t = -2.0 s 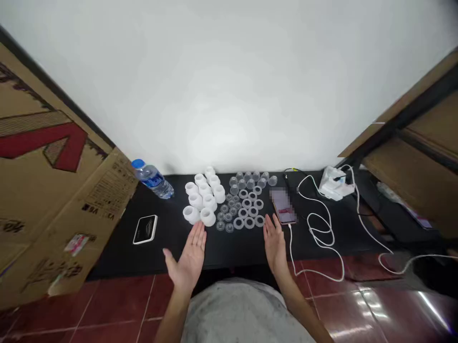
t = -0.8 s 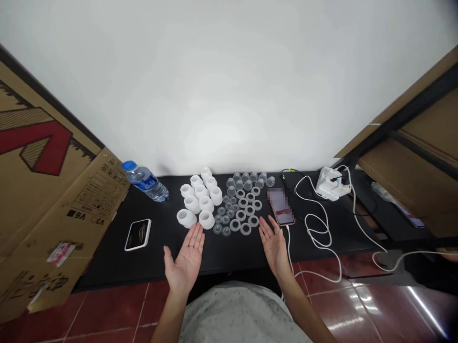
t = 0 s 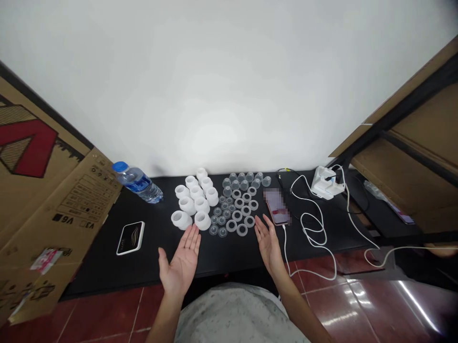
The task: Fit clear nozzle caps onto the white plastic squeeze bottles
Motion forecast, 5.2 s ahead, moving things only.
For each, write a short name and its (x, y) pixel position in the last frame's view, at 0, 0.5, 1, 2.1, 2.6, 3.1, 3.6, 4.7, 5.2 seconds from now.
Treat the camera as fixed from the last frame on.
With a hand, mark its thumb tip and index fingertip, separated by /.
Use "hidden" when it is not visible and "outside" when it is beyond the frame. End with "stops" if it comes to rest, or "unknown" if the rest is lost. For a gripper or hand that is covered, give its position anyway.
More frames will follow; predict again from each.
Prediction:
translucent screw collar ring: (231, 226) (231, 226) (231, 226) (231, 226) (237, 224) (234, 229) (235, 232) (227, 236) (231, 237)
left hand: (160, 247)/(190, 226) (160, 247)/(190, 226) (162, 245)/(190, 226) (224, 233)/(226, 227) (223, 235)/(224, 227) (223, 240)/(223, 234) (223, 237)/(224, 233) (227, 241)/(227, 229) (231, 243)/(231, 230)
right hand: (273, 226)/(265, 215) (265, 227)/(264, 215) (267, 225)/(264, 215) (239, 240)/(237, 228) (241, 235)/(237, 226) (237, 235)/(233, 233) (238, 238)/(235, 236) (235, 234)/(233, 235) (237, 231)/(236, 233)

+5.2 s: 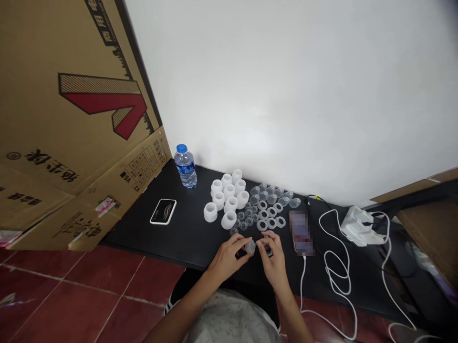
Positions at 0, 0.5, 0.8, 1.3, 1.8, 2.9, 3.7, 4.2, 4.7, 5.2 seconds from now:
left hand: (249, 253)/(254, 240) (248, 253)/(253, 241) (249, 251)/(250, 240) (247, 253)/(249, 242) (247, 253)/(249, 242) (246, 255)/(251, 244) (248, 257)/(250, 243) (249, 257)/(250, 247) (246, 258)/(247, 243) (225, 240)/(223, 225)
right hand: (260, 243)/(257, 245) (258, 241)/(255, 242) (256, 243)/(253, 244) (258, 244)/(255, 246) (255, 242)/(253, 242) (254, 241)/(254, 247) (258, 240)/(255, 247) (255, 240)/(253, 246) (270, 233)/(266, 241) (242, 249)/(244, 236)

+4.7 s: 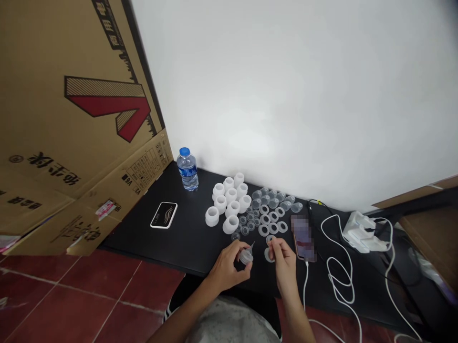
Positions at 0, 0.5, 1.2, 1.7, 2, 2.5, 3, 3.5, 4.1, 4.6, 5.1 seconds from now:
white plastic squeeze bottle: (230, 225) (230, 225) (233, 259) (234, 271) (237, 269) (239, 265) (239, 262) (238, 254) (240, 256) (226, 247) (229, 247)
clear nozzle tip: (248, 253) (250, 249) (253, 251) (263, 260) (261, 259) (259, 252) (257, 246) (255, 240) (255, 240) (235, 224) (239, 226)
translucent screw collar ring: (245, 256) (248, 249) (251, 250) (257, 262) (256, 260) (254, 259) (257, 254) (251, 244) (252, 243) (232, 230) (236, 232)
left hand: (248, 264)/(249, 248) (227, 245)/(225, 230) (235, 265)/(239, 246) (245, 259)/(246, 267) (247, 263)/(247, 262) (250, 267)/(247, 258) (249, 265)/(246, 252) (247, 257)/(246, 248) (246, 260)/(246, 245) (229, 246)/(225, 235) (232, 249)/(225, 233)
right hand: (273, 238)/(268, 247) (245, 255)/(246, 241) (251, 259)/(251, 243) (258, 274)/(254, 254) (257, 250)/(257, 260) (253, 254)/(252, 256) (254, 249)/(251, 244) (254, 249)/(255, 235) (256, 248)/(256, 240) (273, 232)/(268, 227) (265, 209)/(260, 206)

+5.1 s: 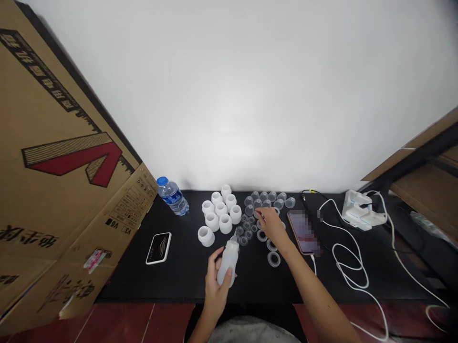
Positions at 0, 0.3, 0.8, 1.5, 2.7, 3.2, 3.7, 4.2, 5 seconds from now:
white plastic squeeze bottle: (228, 264) (228, 264) (229, 265) (229, 260) (230, 266) (237, 266) (237, 267) (231, 267) (239, 280)
clear nozzle tip: (235, 238) (236, 238) (246, 246) (251, 246) (252, 258) (254, 253) (253, 252) (256, 256) (257, 261)
translucent screw collar ring: (233, 246) (234, 245) (241, 251) (244, 250) (245, 260) (249, 256) (248, 256) (247, 259) (252, 265)
clear dome cap: (249, 211) (249, 210) (250, 210) (265, 235) (252, 253) (253, 251) (252, 251) (254, 256) (257, 261)
left hand: (230, 265)/(222, 250) (232, 267)/(225, 255) (226, 262)/(229, 256) (227, 259)/(227, 252) (234, 271)/(231, 257) (239, 277)/(234, 258) (238, 278)/(235, 261) (234, 268)/(230, 258) (243, 283)/(242, 267)
right hand: (258, 213)/(253, 212) (252, 207)/(251, 206) (248, 208)/(247, 206) (272, 234)/(270, 229) (241, 264)/(255, 242) (242, 267)/(259, 238) (242, 266)/(257, 241) (254, 259)/(258, 248) (253, 263)/(252, 251)

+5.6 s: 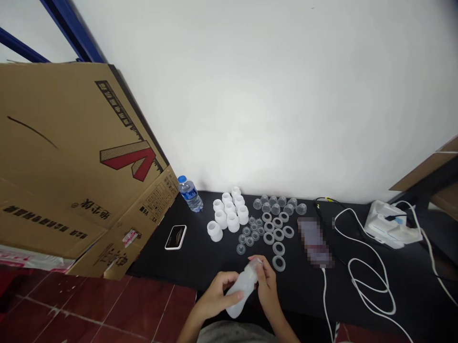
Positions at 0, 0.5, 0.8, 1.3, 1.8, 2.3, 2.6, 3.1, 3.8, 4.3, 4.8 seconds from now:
white plastic squeeze bottle: (241, 292) (204, 251) (206, 245) stops
clear nozzle tip: (255, 265) (199, 246) (201, 239) stops
translucent screw collar ring: (251, 272) (201, 247) (202, 241) stops
clear dome cap: (255, 266) (199, 246) (201, 239) stops
clear nozzle tip: (241, 249) (241, 249) (241, 249) (241, 249) (249, 261) (247, 265) (246, 264) (246, 266) (249, 269) (250, 269) (252, 275)
translucent screw collar ring: (279, 263) (279, 263) (279, 263) (279, 263) (274, 256) (248, 261) (246, 261) (246, 263) (249, 267) (249, 266) (251, 273)
left hand: (244, 294)/(246, 291) (211, 254)/(202, 247) (215, 251)/(193, 239) (240, 261)/(236, 242) (240, 263)/(247, 258) (242, 264)/(246, 256) (245, 270)/(247, 254) (246, 268)/(246, 257) (250, 273)/(248, 263) (251, 272)/(248, 263) (253, 280)/(250, 268)
right hand: (259, 261)/(250, 262) (253, 256)/(246, 265) (247, 259)/(243, 267) (250, 263)/(247, 268) (264, 266)/(265, 264) (251, 261)/(248, 258) (251, 263)/(246, 263) (250, 260)/(248, 263) (255, 259)/(258, 263) (257, 261)/(260, 265) (258, 259)/(264, 266)

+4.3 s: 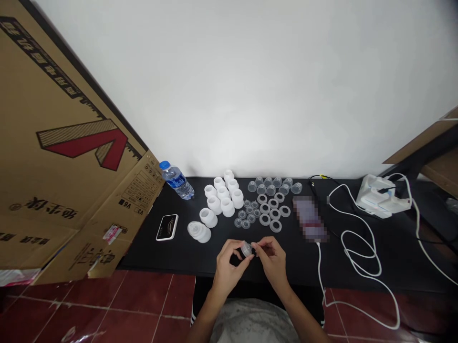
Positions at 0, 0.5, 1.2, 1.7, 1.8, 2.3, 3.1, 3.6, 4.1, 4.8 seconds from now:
right hand: (254, 244)/(258, 247) (255, 242)/(261, 247) (257, 240)/(263, 245) (259, 238)/(266, 243) (259, 237)/(266, 243) (263, 235)/(270, 241) (258, 238)/(264, 239) (259, 237)/(266, 239) (258, 238)/(265, 237) (252, 243)/(258, 237)

